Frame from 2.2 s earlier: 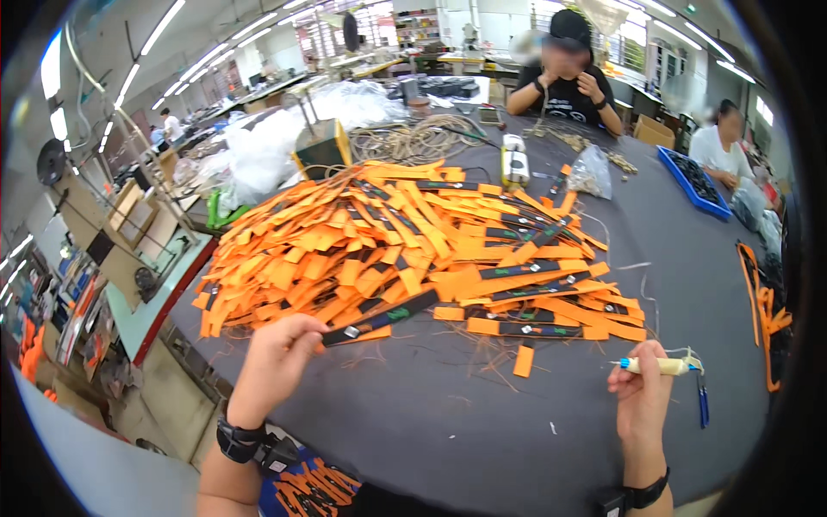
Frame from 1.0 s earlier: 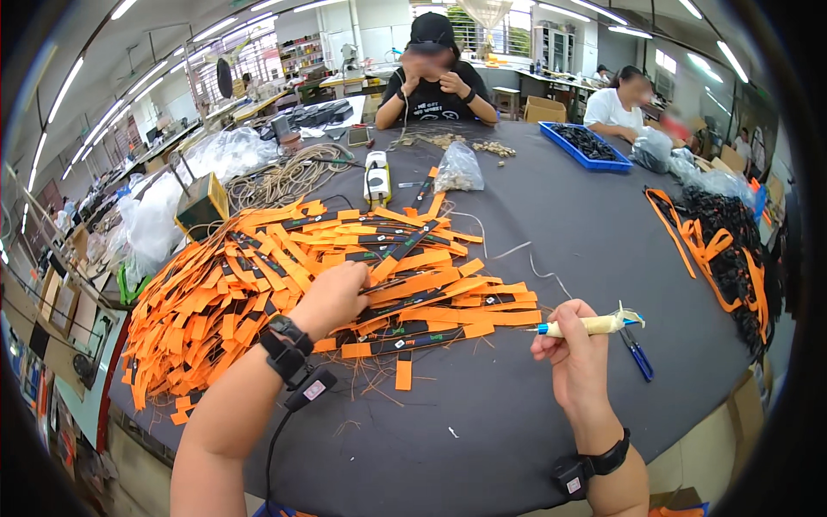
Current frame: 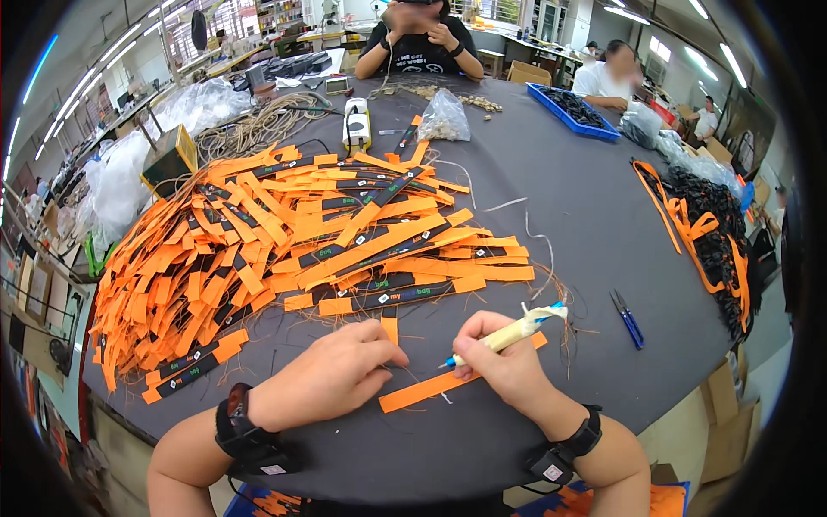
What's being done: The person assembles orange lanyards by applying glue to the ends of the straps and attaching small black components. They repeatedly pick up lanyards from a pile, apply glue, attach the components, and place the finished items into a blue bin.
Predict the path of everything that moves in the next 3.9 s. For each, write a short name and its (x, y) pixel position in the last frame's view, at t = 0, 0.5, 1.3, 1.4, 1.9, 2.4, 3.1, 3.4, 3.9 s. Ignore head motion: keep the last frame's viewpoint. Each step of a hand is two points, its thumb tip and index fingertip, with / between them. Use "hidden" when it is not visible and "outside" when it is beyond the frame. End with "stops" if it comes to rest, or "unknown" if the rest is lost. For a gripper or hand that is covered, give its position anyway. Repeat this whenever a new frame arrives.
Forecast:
cream pen tool with blue tip: (507, 336) (493, 353) (486, 359) (486, 359) (494, 350) (514, 324) (489, 353) (484, 357) (485, 360)
left hand: (384, 378)/(399, 363) (412, 398)/(406, 387) (411, 389)/(405, 385) (411, 388)/(406, 384) (391, 362)/(389, 355) (423, 407)/(423, 395) (412, 391)/(410, 386) stops
right hand: (459, 340)/(462, 347) (438, 366)/(447, 369) (431, 372)/(443, 374) (431, 372)/(444, 374) (441, 358)/(449, 364) (476, 322)/(475, 335) (436, 369)/(444, 373) (433, 375)/(442, 377) (432, 377)/(443, 379)

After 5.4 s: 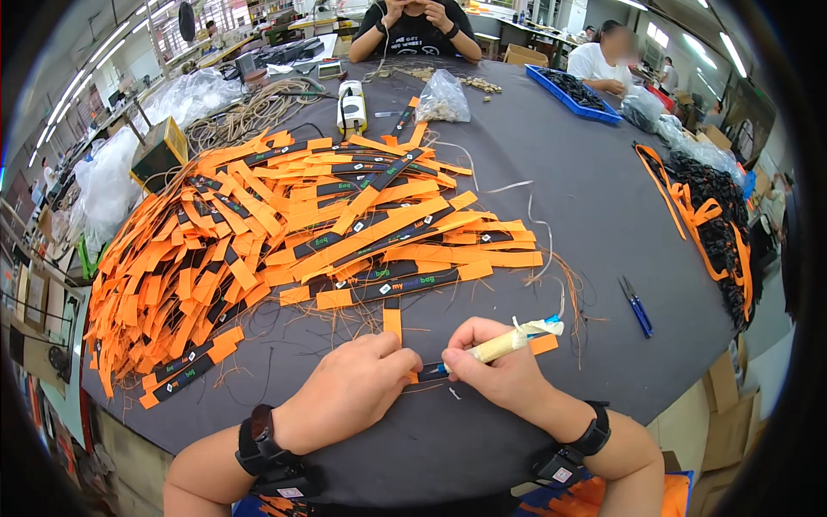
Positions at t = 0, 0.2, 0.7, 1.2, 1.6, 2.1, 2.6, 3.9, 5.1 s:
cream pen tool with blue tip: (499, 346) (494, 351) (490, 353) (490, 353) (488, 353) (496, 344) (496, 343) hidden (623, 257)
orange strap with black label: (459, 367) (458, 369) (457, 369) (454, 368) (452, 368) (457, 366) (456, 365) (457, 365) (479, 357)
left hand: (408, 381)/(408, 371) (408, 380)/(405, 374) (409, 377)/(407, 370) (404, 372)/(405, 367) (402, 364)/(405, 358) (400, 367)/(402, 355) (404, 366)/(399, 362) (410, 366)/(402, 359) (446, 373)/(436, 355)

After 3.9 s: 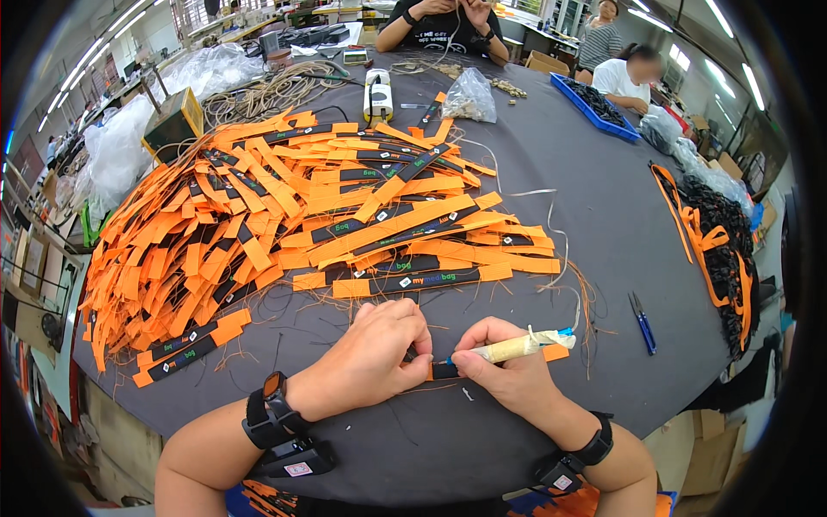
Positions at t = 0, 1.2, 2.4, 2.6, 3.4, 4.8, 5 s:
cream pen tool with blue tip: hidden (639, 273) (613, 276) (613, 278) (608, 276) hidden hidden
orange strap with black label: (185, 358) (185, 358) (197, 379) (199, 378) (76, 369) (213, 506) (250, 513)
orange strap with black label: (184, 341) (184, 341) (195, 366) (193, 361) (69, 362) (209, 503) (247, 511)
orange strap with black label: (470, 366) (491, 360) (207, 377) (211, 376) (96, 372) (219, 506) (256, 513)
left hand: (423, 363)/(416, 356) (457, 373)/(450, 353) (187, 404)/(181, 384) (186, 401)/(178, 379) (129, 365)/(124, 355) (239, 509)/(237, 510) (256, 511)/outside

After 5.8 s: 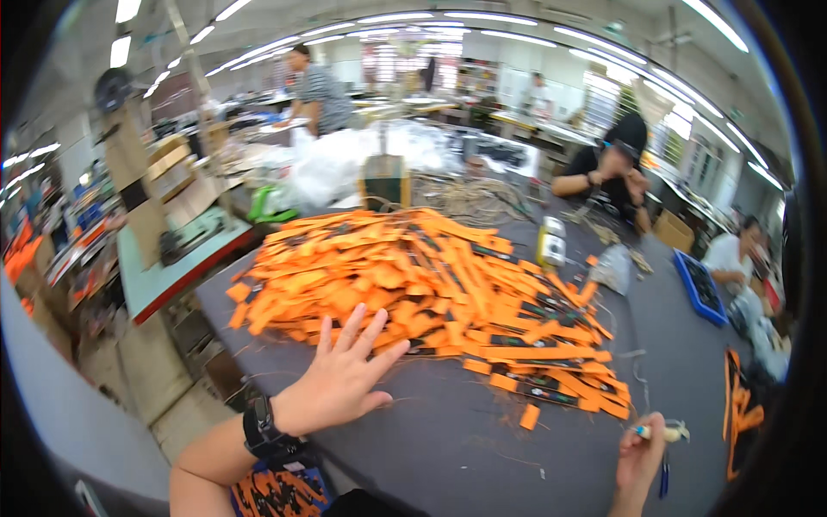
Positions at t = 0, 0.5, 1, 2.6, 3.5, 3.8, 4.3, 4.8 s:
cream pen tool with blue tip: (662, 433) (667, 430) (667, 440) (710, 447) (698, 439) (660, 430) (644, 440) (577, 447)
orange strap with black label: hidden hidden hidden hidden (531, 419) (527, 424) (555, 405) (537, 459)
left hand: (384, 400)/(401, 345) (448, 352)/(456, 337) (553, 374)/(567, 346) (573, 435)/(597, 404) (503, 407)/(500, 394) (491, 428)/(494, 410) (516, 404)/(514, 400) (491, 434)/(501, 430)
right hand: (659, 416)/(648, 425) (664, 415)/(654, 425) (665, 424)/(654, 433) (717, 432)/(708, 439) (698, 418)/(687, 427) (652, 416)/(641, 426) (627, 428)/(620, 433) (550, 437)/(547, 442)

